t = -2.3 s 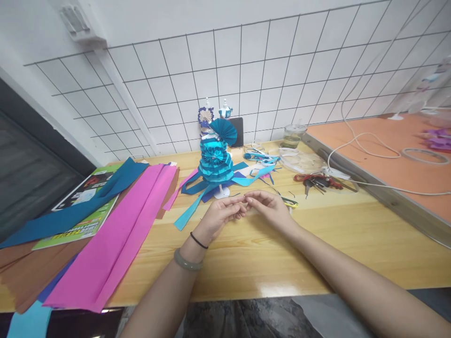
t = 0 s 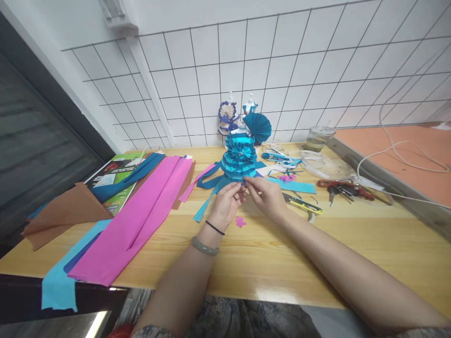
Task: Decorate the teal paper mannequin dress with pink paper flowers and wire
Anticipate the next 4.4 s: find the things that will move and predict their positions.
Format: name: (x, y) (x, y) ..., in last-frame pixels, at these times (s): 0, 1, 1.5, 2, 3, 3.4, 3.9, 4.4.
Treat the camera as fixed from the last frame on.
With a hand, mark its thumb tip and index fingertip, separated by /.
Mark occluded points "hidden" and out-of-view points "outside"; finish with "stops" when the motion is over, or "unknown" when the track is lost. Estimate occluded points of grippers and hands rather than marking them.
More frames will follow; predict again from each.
small pink paper flower: (240, 222) (240, 222) (239, 223) (242, 183) stops
right hand: (248, 186)/(240, 180) (244, 216)/(245, 221) (241, 219)/(242, 222) (246, 179)/(247, 181) (244, 179)/(247, 180) (246, 178)/(247, 182) (255, 185)/(250, 180) (250, 194)/(241, 181)

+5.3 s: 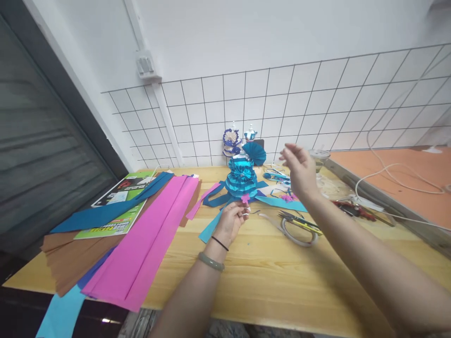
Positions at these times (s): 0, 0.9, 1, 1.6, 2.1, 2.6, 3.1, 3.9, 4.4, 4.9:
small pink paper flower: (245, 198) (246, 199) (246, 198) (246, 198) (240, 198) (238, 197) stops
left hand: (244, 209)/(245, 205) (244, 209)/(244, 205) (244, 209)/(244, 205) (247, 206)/(244, 205) (243, 203)/(243, 202) (240, 202)/(241, 200) (239, 199)/(238, 199) (243, 203)/(242, 203) (241, 203)/(242, 204) (248, 206)/(247, 206)
right hand: (284, 152)/(283, 147) (243, 144)/(240, 145) (242, 145)/(239, 145) (241, 147)/(237, 140) (240, 146)/(238, 137) (241, 146)/(241, 137) (238, 148)/(240, 139) (240, 147)/(243, 140) (240, 144)/(245, 142) (269, 122)/(266, 128)

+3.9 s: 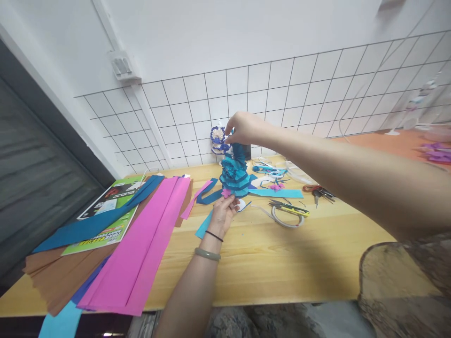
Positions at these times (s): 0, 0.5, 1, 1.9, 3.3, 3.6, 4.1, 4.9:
yellow and black thread snips: (290, 208) (290, 208) (290, 208) (290, 208) (286, 203) (285, 204) (297, 195) (290, 203)
left hand: (234, 197)/(233, 197) (233, 197)/(233, 198) (239, 200)/(238, 200) (247, 209)/(244, 215) (250, 212)/(247, 217) stops
right hand: (226, 143)/(228, 137) (226, 141)/(230, 138) (250, 118)/(249, 124) (254, 225)/(261, 235) (288, 209)/(286, 214) (287, 210)/(286, 205) (293, 201)/(292, 196) (289, 211)/(281, 207)

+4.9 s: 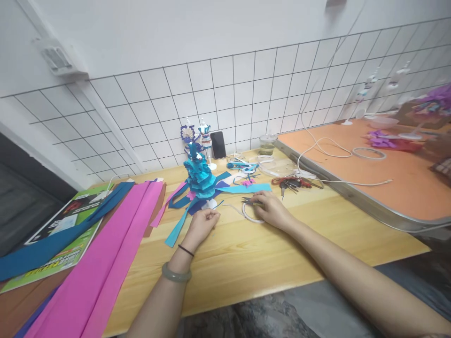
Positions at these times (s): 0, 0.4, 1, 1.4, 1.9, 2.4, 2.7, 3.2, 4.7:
yellow and black thread snips: (252, 201) (263, 205) (263, 205) (263, 205) (263, 205) (263, 205) (263, 205) (263, 205) (253, 198)
thin white tape roll: (254, 210) (242, 208) hidden hidden hidden hidden hidden hidden (251, 209)
left hand: (220, 215)/(219, 218) (220, 216)/(220, 219) (228, 215)/(230, 220) (234, 222)/(231, 212) (236, 222)/(233, 212) (236, 224)/(234, 212) (237, 225)/(234, 213) (238, 227)/(234, 219) (233, 224)/(228, 215)
right hand: (257, 207)/(250, 203) (231, 206)/(232, 203) (236, 214)/(231, 215) (237, 218)/(228, 216) (234, 219)/(231, 217) (235, 221)/(233, 221) (234, 222)/(231, 221) (235, 222)/(232, 213) (255, 201)/(251, 201)

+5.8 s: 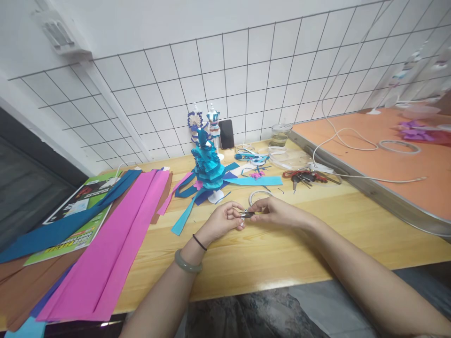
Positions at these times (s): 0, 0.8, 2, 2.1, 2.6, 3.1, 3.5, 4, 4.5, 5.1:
yellow and black thread snips: (250, 214) (250, 214) (250, 216) (250, 216) (249, 218) (250, 218) (249, 218) (249, 210) (259, 198) (273, 205)
left hand: (247, 221)/(244, 210) (248, 221)/(243, 209) (244, 212)/(241, 214) (244, 211)/(241, 213) (244, 212)/(242, 214) (245, 212)/(243, 215) (246, 212)/(242, 215) (239, 204)/(237, 206) (235, 202)/(237, 205) (234, 202)/(235, 202)
right hand: (252, 219)/(248, 218) (252, 219)/(248, 217) (252, 222)/(246, 219) (252, 223)/(246, 219) (253, 223)/(248, 222) (253, 223)/(248, 222) (254, 223)/(249, 222) (251, 215)/(250, 213) (258, 201)/(259, 199) (247, 210)/(243, 200)

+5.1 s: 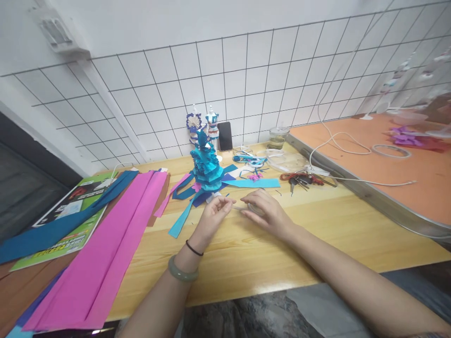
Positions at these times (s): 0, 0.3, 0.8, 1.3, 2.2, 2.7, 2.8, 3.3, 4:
yellow and black thread snips: (271, 207) (282, 213) stops
left hand: (232, 204)/(234, 204) (240, 214)/(239, 204) (241, 213)/(240, 202) (240, 214)/(243, 207) (236, 212)/(242, 208) (233, 210)/(241, 205) (234, 212)/(242, 204) (232, 208)/(235, 208) (242, 217)/(237, 207)
right hand: (245, 212)/(242, 202) (242, 221)/(236, 210) (243, 219)/(239, 216) (245, 217)/(240, 216) (245, 216)/(236, 218) (246, 217)/(233, 209) (246, 216)/(233, 209) (245, 214)/(235, 208) (243, 215)/(239, 206)

